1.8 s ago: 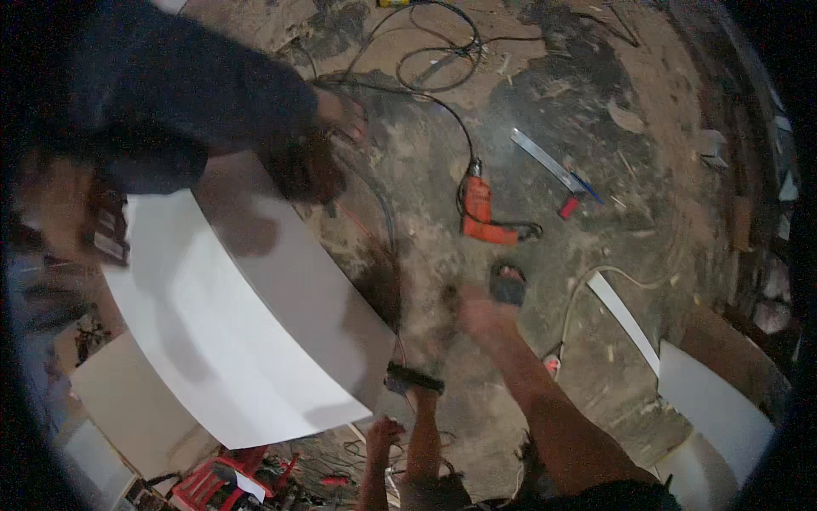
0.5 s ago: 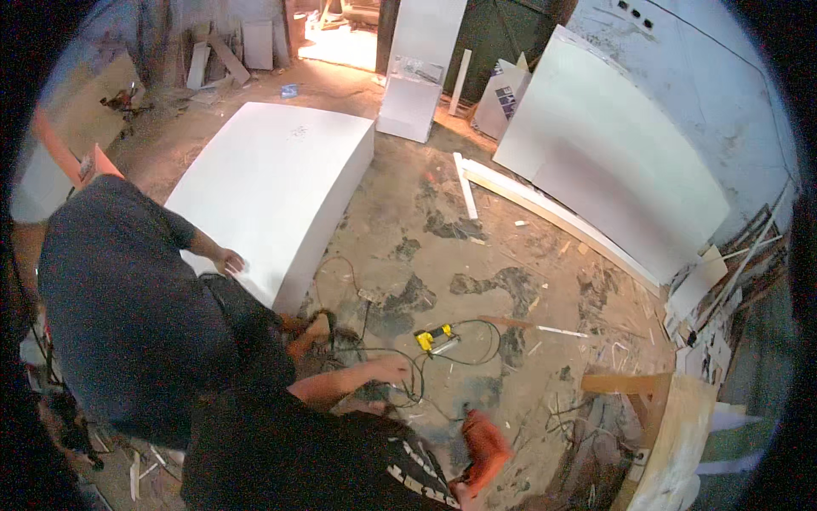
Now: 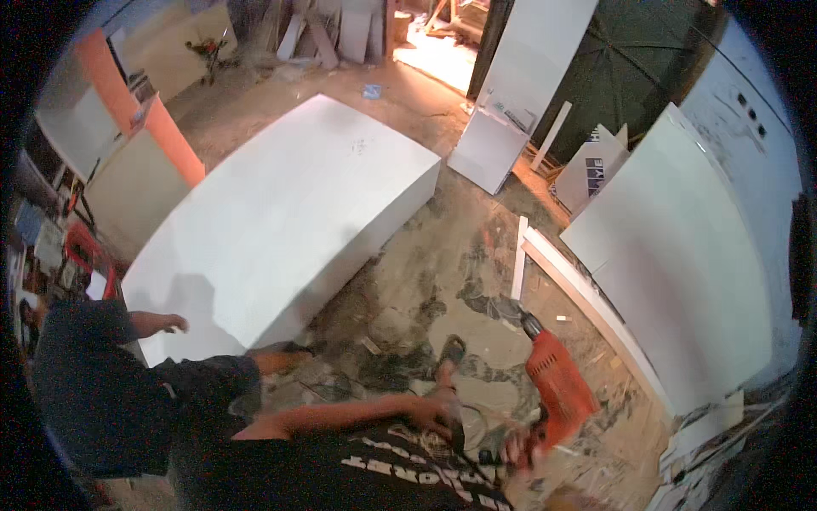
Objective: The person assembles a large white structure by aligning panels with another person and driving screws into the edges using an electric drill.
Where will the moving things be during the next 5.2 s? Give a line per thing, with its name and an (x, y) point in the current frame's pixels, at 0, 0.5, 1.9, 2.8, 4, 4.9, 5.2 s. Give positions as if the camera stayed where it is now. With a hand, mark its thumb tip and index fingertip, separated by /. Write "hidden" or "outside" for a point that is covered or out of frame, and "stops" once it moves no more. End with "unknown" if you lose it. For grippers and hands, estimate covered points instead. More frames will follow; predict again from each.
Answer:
orange electric drill: (558, 381) (535, 257) (441, 140) (402, 123) (392, 115) (396, 122) (404, 129)
left hand: (447, 440)/(447, 437) (483, 299)/(474, 306) (356, 177)/(352, 179) (412, 182)/(411, 188) (459, 248)/(452, 257) (420, 188)/(419, 192) (425, 186)/(423, 191)
right hand: (532, 439)/(523, 439) (544, 287)/(542, 296) (448, 116)/(438, 123) (420, 109)/(418, 110) (412, 101)/(407, 103) (414, 101)/(409, 103) (413, 132)/(413, 136)

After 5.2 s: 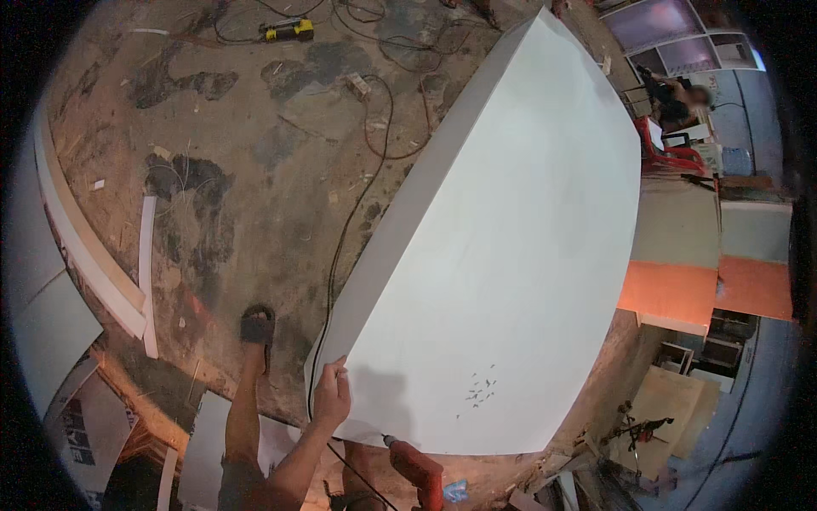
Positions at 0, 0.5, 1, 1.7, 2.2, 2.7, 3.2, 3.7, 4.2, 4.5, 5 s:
orange electric drill: (417, 468) (425, 468) (423, 467) (404, 445) (414, 462) (419, 466) (417, 454) (400, 434) (412, 432) (403, 428) (400, 425)
left hand: (344, 373)/(343, 364) (353, 372)/(351, 366) (349, 372)/(349, 368) (332, 322)/(325, 310) (290, 342)/(291, 342) (346, 382)/(345, 374) (331, 379)/(333, 379) (334, 356)/(330, 345) (339, 363)/(338, 359) (340, 371)/(341, 372) (341, 371)/(340, 369)
right hand: (404, 470)/(400, 463) (419, 491)/(420, 485) (422, 509)/(425, 507) (425, 508)/(435, 494) (410, 502)/(415, 494) (413, 509)/(423, 504) (410, 509)/(418, 506) (401, 493)/(411, 487) (403, 487)/(412, 486) (394, 483)/(403, 481) (387, 483)/(399, 481)

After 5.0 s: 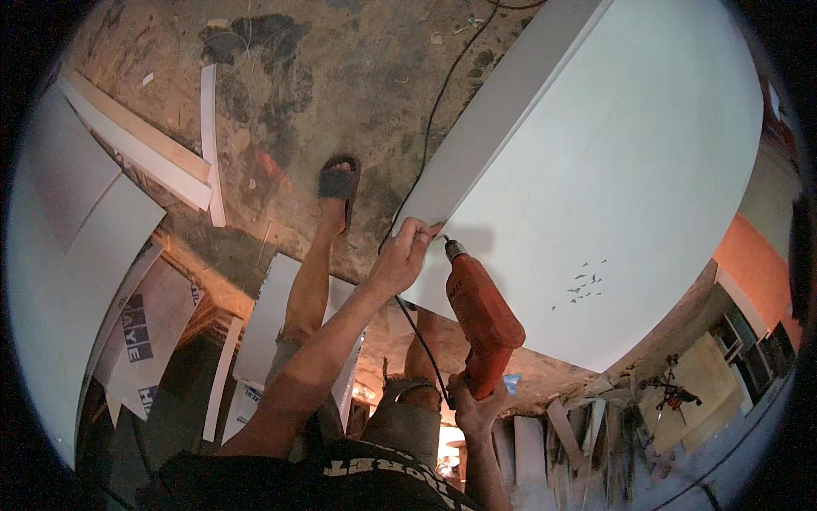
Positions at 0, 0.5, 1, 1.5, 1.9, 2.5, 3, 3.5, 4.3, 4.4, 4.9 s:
orange electric drill: (483, 310) (482, 311) (482, 314) (470, 336) (469, 327) (464, 328) (452, 327) (466, 343) (472, 348) (471, 353) (464, 371)
left hand: (425, 234)/(423, 231) (425, 228)/(423, 227) (468, 152)/(460, 144) (437, 163)/(445, 165) (296, 245)/(293, 240) (425, 246)/(425, 239) (430, 266)/(428, 257) (420, 266)/(419, 266) (402, 281)/(405, 283) (405, 283)/(410, 282) (419, 286)/(427, 281)
right hand: (452, 380)/(465, 378) (457, 378)/(467, 374) (454, 381)/(462, 377) (449, 389)/(458, 377) (443, 365)/(452, 353) (444, 376)/(455, 364) (435, 380)/(447, 365) (451, 388)/(461, 378) (455, 391)/(470, 376) (452, 396)/(470, 379) (448, 417)/(459, 403)

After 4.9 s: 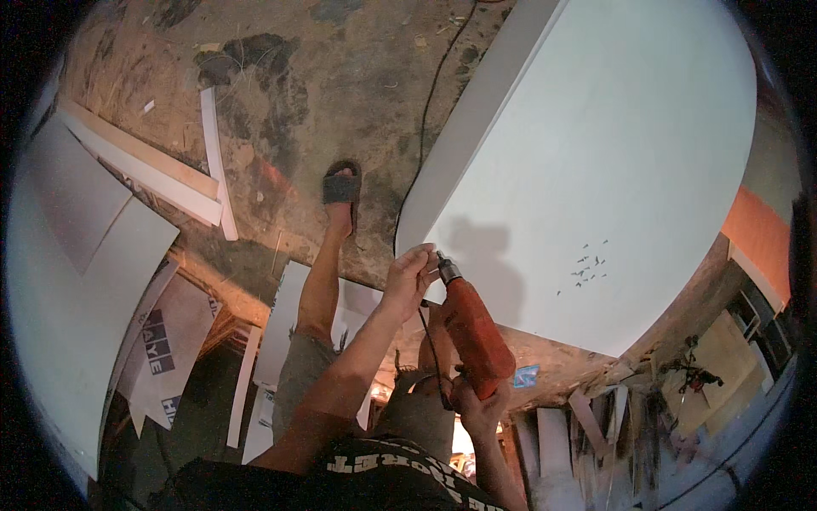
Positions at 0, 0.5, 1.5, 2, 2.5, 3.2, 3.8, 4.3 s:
orange electric drill: (476, 333) (464, 338) (529, 334) (531, 325) (530, 331) (527, 330) (522, 325) (489, 330)
small black screw: (437, 253) hidden hidden (484, 235) (476, 243) (480, 245) (474, 242) hidden
left hand: (423, 252)/(432, 247) (421, 253)/(430, 249) (440, 235)/(435, 217) (446, 226)/(437, 203) (461, 236)/(447, 217) (461, 246)/(438, 223) (451, 246)/(443, 233) (449, 251)/(443, 235)
right hand: (464, 382)/(474, 367) (455, 385)/(467, 367) (519, 382)/(516, 360) (519, 382)/(512, 353) (521, 381)/(515, 355) (518, 376)/(516, 349) (510, 374)/(509, 347) (497, 369)/(497, 358)

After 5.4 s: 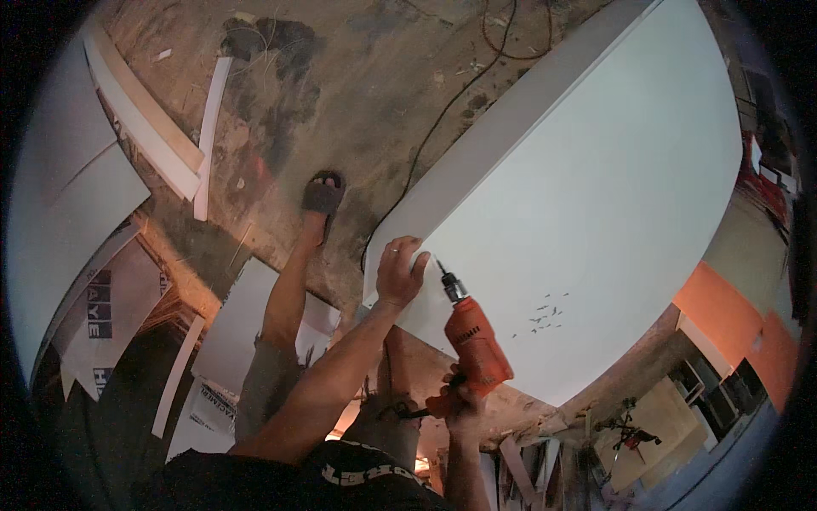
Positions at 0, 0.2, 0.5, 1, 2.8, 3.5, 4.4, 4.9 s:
orange electric drill: (476, 344) (487, 345) (484, 345) (487, 347) (483, 347) (487, 350) (477, 326) (480, 321)
small black screw: (438, 263) (447, 261) (439, 263) (448, 268) (427, 276) (432, 277) (444, 251) hidden
left hand: (427, 255)/(419, 242) (428, 256)/(418, 245) (420, 268)/(410, 253) (421, 272)/(417, 243) (371, 320)/(375, 306) (410, 290)/(410, 278) (439, 254)/(453, 252) (439, 250)/(453, 250)
right hand: (460, 389)/(462, 366) (474, 392)/(470, 369) (472, 388)/(473, 365) (476, 392)/(473, 369) (480, 387)/(483, 372) (480, 396)/(486, 378) (477, 366)/(505, 336) (478, 353)/(508, 324)

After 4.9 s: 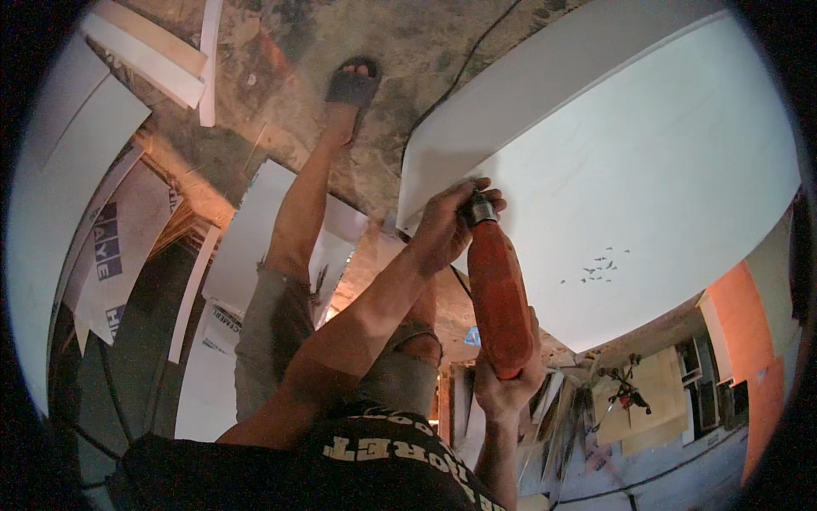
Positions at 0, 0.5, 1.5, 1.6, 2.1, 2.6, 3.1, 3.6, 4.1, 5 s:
orange electric drill: (499, 294) (496, 294) (498, 289) (497, 289) (491, 285) (491, 284) (490, 276) (480, 288) (419, 363) (456, 324)
small black screw: hidden hidden hidden hidden (474, 179) (472, 179) (470, 176) (507, 196) stops
left hand: (466, 182)/(484, 184) (462, 182)/(480, 185) (462, 177)/(484, 185) (463, 183)/(491, 193) (456, 193)/(491, 200) (456, 191)/(491, 196) (457, 187)/(491, 191) (457, 168)/(449, 159) (595, 238)/(603, 221) (553, 95)/(548, 89)
right hand: (484, 344)/(532, 309) (485, 344)/(525, 310) (484, 338)/(530, 299) (484, 337)/(529, 300) (486, 345)/(527, 295) (484, 339)/(527, 292) (493, 331)/(528, 285) (462, 335)/(501, 294) (409, 395)/(430, 366) (436, 372)/(450, 355)

